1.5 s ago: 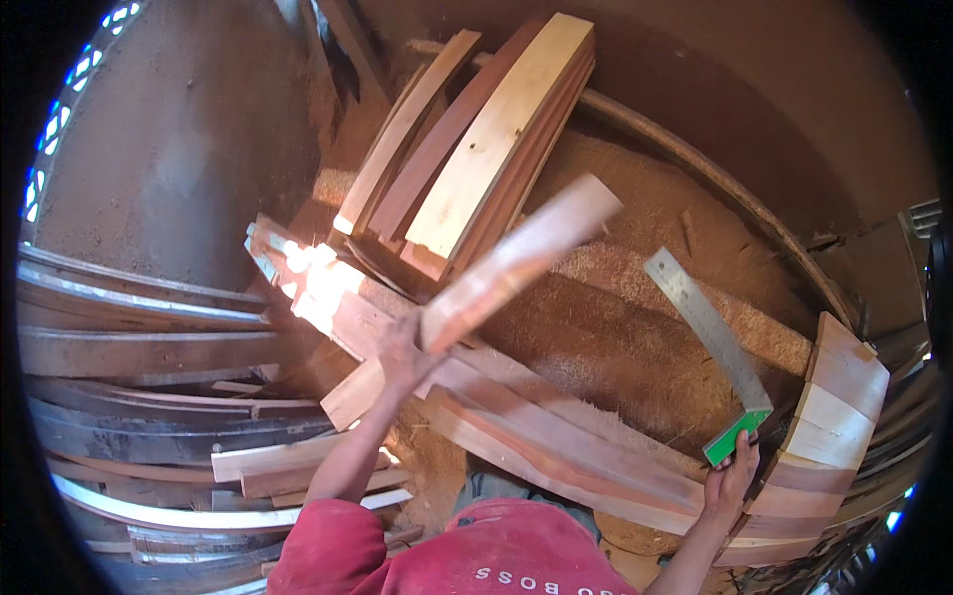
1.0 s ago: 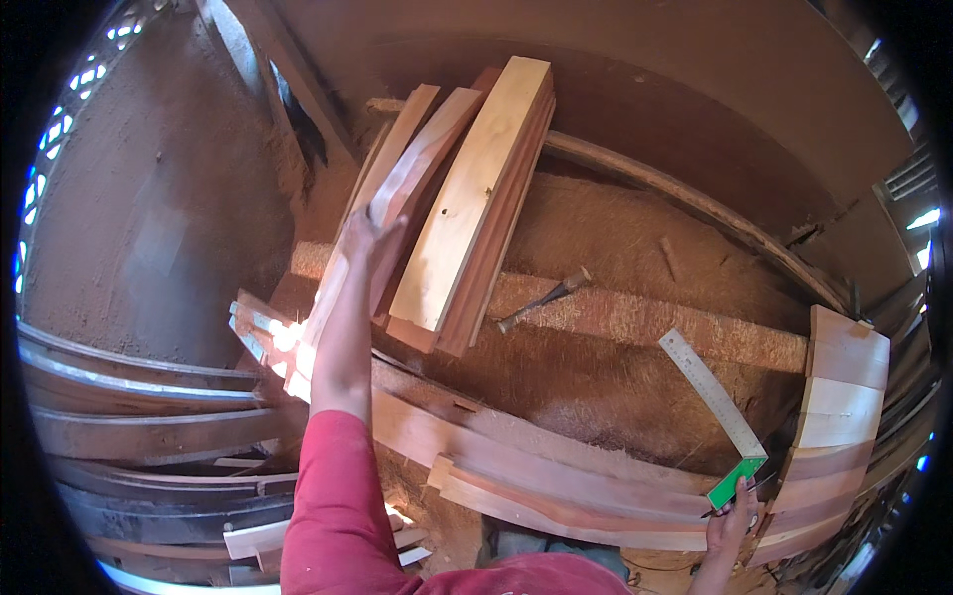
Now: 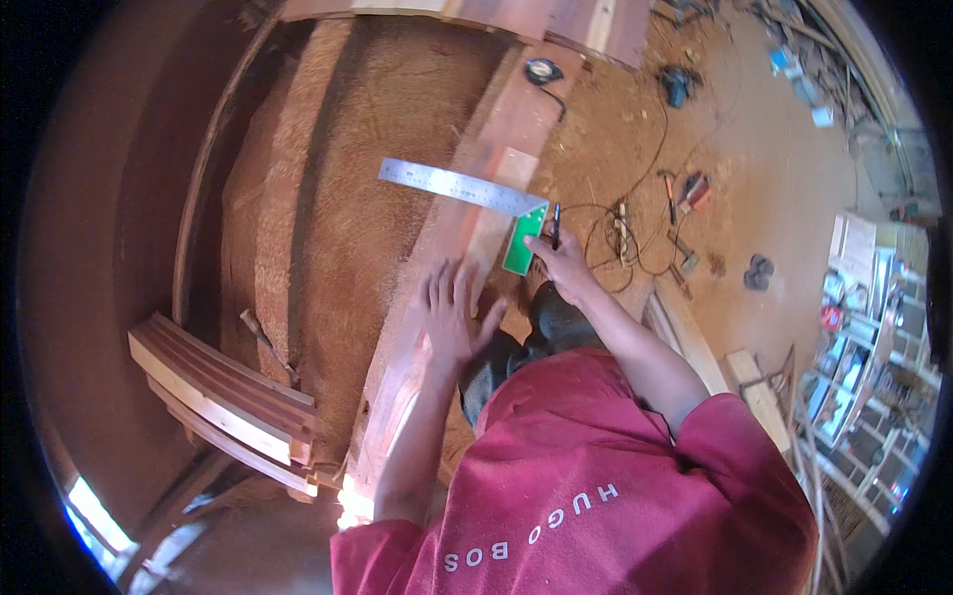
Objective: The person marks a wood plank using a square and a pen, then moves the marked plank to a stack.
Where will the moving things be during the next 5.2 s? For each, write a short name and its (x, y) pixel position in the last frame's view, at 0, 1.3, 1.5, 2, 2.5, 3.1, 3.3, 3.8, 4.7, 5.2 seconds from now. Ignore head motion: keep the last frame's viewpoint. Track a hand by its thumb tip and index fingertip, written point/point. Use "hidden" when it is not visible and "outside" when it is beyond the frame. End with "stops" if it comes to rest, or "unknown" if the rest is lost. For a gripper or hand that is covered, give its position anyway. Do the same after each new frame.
try square with green handle: (484, 196) (487, 183) (486, 184) (487, 184) (489, 183) (479, 177) (474, 176) (473, 176) (483, 178) (416, 258)
black pen: (557, 226) (543, 215) (542, 215) (542, 216) (545, 214) (534, 149) (518, 147) (564, 169) (650, 218) (626, 214)
left hand: (503, 299)/(471, 263) (521, 246)/(513, 193) (522, 247)/(513, 192) (519, 247)/(514, 192) (521, 246)/(515, 193) (516, 249)/(515, 194) (516, 252)/(511, 195) (517, 250)/(514, 194) (514, 248)/(517, 194) (420, 302)/(409, 282)
right hand: (527, 241)/(528, 235) (520, 215)/(519, 225) (518, 218)/(513, 219) (518, 216)/(517, 227) (520, 214)/(517, 222) (520, 147)/(521, 148) (504, 150)/(506, 151) (547, 170)/(551, 170) (641, 215)/(640, 213) (616, 201)/(614, 215)

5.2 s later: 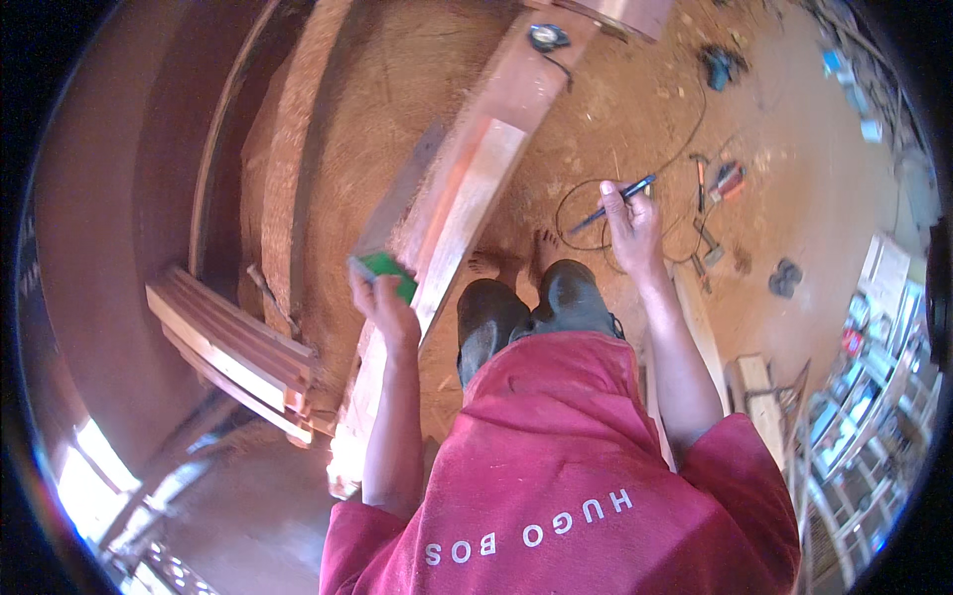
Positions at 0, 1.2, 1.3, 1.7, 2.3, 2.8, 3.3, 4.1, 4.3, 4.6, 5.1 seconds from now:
try square with green handle: (392, 231) (380, 357) (377, 372) (375, 377) (374, 380) (375, 376) (376, 380) (383, 377) (355, 376) (376, 375) (406, 468)
black pen: (614, 204) (411, 277) (405, 279) (352, 346) (344, 373) (341, 383) (349, 398) (360, 410) (383, 427) (320, 382) (418, 297)
left hand: (391, 274)/(383, 253) (399, 363)/(416, 360) (395, 376)/(410, 374) (391, 378)/(407, 379) (391, 383)/(407, 382) (394, 378)/(406, 381) (392, 382)/(403, 386) (396, 376)/(406, 382) (394, 379)/(402, 388) (394, 376)/(406, 381) (405, 455)/(413, 453)
right hand: (602, 189)/(601, 204) (417, 273)/(403, 275) (409, 279)/(404, 276) (354, 356)/(363, 342) (339, 383)/(353, 368) (338, 393)/(351, 379) (349, 409)/(358, 394) (363, 417)/(358, 408) (387, 431)/(383, 418) (328, 393)/(329, 374) (442, 303)/(399, 293)

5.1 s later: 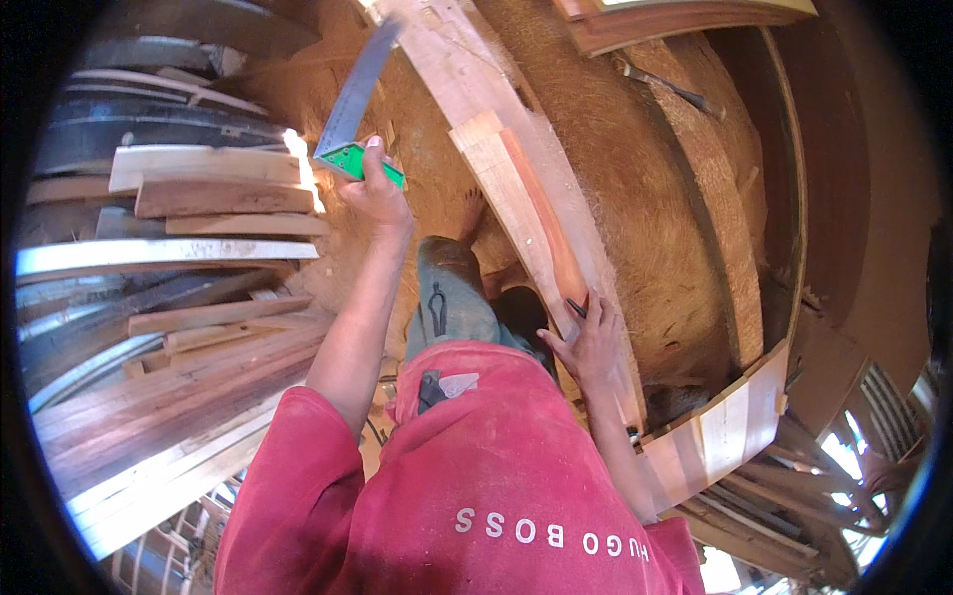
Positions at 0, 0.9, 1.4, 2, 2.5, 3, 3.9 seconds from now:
try square with green handle: (345, 122) (441, 118) (469, 114) (625, 320) (612, 402) (608, 412) (609, 413)
black pen: (576, 309) (592, 320) (578, 301) (622, 401) (594, 460) (602, 444) (604, 442)
pinkish wood plank with red streak: (554, 260) (554, 257) (545, 257) (538, 312) stops
left hand: (376, 141)/(369, 147) (472, 165)/(458, 141) (484, 160)/(475, 139) (612, 318)/(617, 302) (617, 388)/(639, 368) (608, 398)/(632, 384) (610, 399)/(631, 386)
right hand: (556, 325)/(592, 293) (583, 328)/(596, 309) (563, 325)/(598, 291) (619, 385)/(625, 380) (605, 472)/(603, 450) (605, 431)/(607, 429) (606, 427)/(612, 427)

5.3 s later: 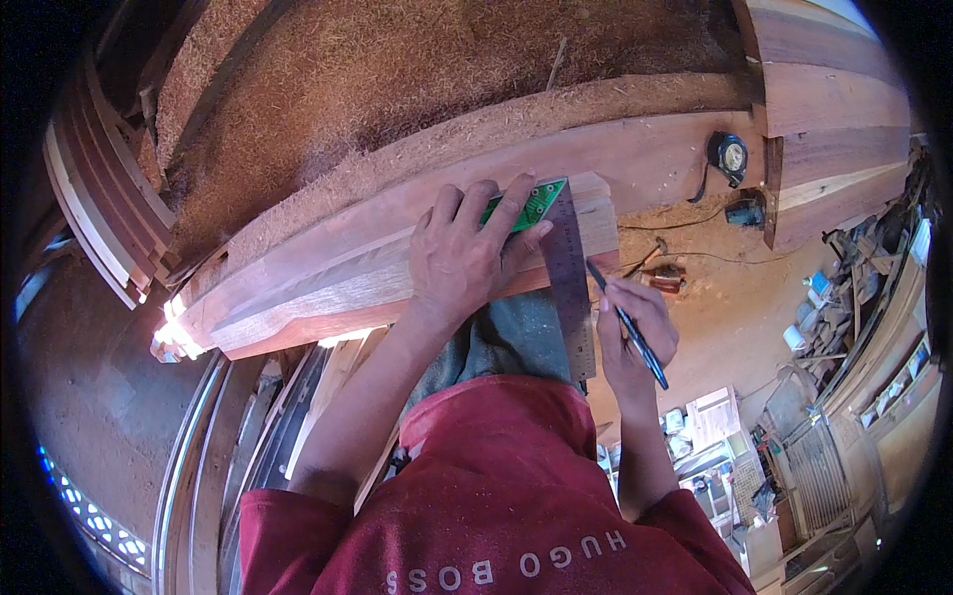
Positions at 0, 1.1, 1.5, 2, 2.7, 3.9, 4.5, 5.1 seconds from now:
try square with green handle: (564, 253) (569, 251) (597, 248) (595, 247) (596, 245) (518, 155) (259, 358) (259, 335)
black pen: (627, 323) (675, 337) (686, 319) (678, 299) (654, 283) (794, 233) (268, 309) (247, 267)
left hand: (542, 230)/(528, 178) (543, 227)/(528, 177) (571, 220)/(558, 169) (569, 220)/(556, 170) (571, 217)/(558, 168) (443, 150)/(404, 129) (288, 350)/(269, 332) (265, 286)/(230, 295)
right hand: (606, 300)/(612, 291) (648, 316)/(655, 309) (664, 288)/(673, 280) (654, 271)/(664, 260) (632, 257)/(638, 244) (775, 185)/(771, 155) (274, 336)/(269, 316) (259, 292)/(266, 286)

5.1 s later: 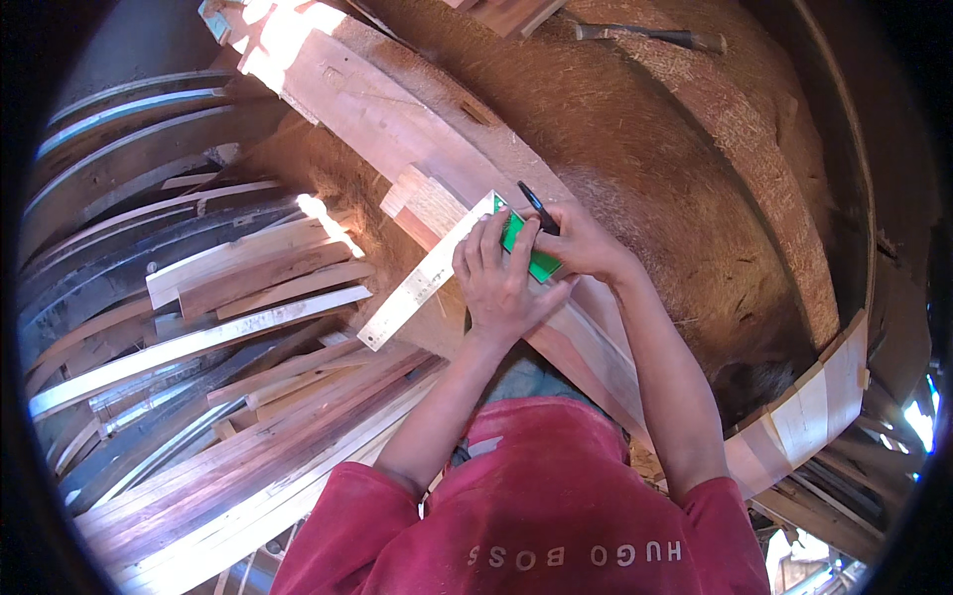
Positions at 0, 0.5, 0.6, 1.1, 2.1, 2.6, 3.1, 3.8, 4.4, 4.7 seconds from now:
try square with green handle: (454, 250) (446, 240) (446, 241) (444, 244) (430, 270) (425, 273) (421, 276) (449, 252) (424, 230) (423, 229)
black pen: (538, 208) (530, 203) (532, 204) (537, 204) (439, 226) (425, 231) (418, 241) (547, 226) (528, 196) (529, 196)
left hand: (566, 278)/(533, 224) (550, 256)/(521, 215) (550, 259)/(521, 216) (552, 259)/(523, 214) (562, 268)/(515, 208) (565, 263)/(522, 209) (561, 257)/(514, 208) (541, 259)/(524, 226) (526, 233)/(503, 193) (530, 231)/(504, 192)
right hand: (524, 243)/(516, 235) (516, 234)/(514, 232) (517, 234)/(516, 232) (519, 237)/(511, 225) (424, 243)/(427, 230) (423, 240)/(424, 230) (415, 247)/(419, 237) (542, 249)/(536, 232) (506, 218)/(508, 220) (511, 215)/(513, 216)

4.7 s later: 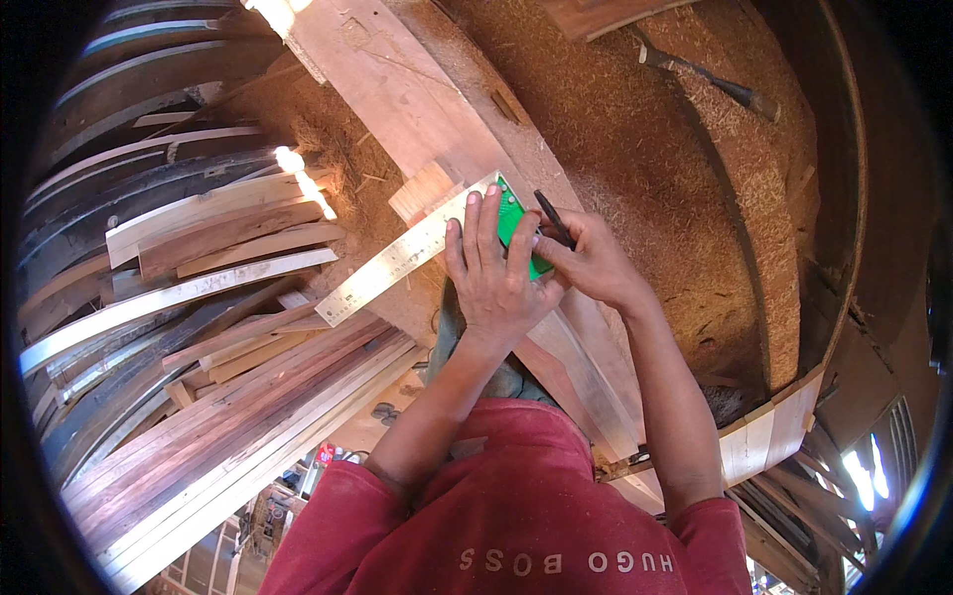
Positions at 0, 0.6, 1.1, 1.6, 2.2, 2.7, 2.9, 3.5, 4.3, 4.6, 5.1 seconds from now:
try square with green handle: (432, 234) (418, 249) (430, 238) (430, 238) (436, 235) (529, 243) (705, 316) (577, 477) (468, 402) (473, 407) (457, 431)
black pen: (554, 219) (408, 189) (475, 151) (487, 154) (484, 138) (632, 262) hidden hidden hidden hidden hidden
pinkish wood plank with red streak: (548, 324) (548, 324) (548, 324) (548, 324) (548, 324) (552, 322) (552, 311) (557, 344) hidden hidden hidden
left hand: (547, 256)/(532, 213) (567, 269)/(526, 202) (567, 267)/(531, 208) (571, 265)/(535, 208) (568, 264)/(539, 207) (575, 379)/(588, 349) (569, 387)/(604, 384) (534, 350)/(587, 325) unknown
right hand: (533, 237)/(530, 234) (383, 217)/(415, 206) (445, 167)/(471, 160) (458, 173)/(484, 169) (455, 152)/(478, 155) (606, 268)/(604, 262) (719, 380)/(716, 374) (541, 482)/(541, 473) (535, 421)/(529, 414) (520, 415)/(514, 409) (439, 453)/(436, 448)

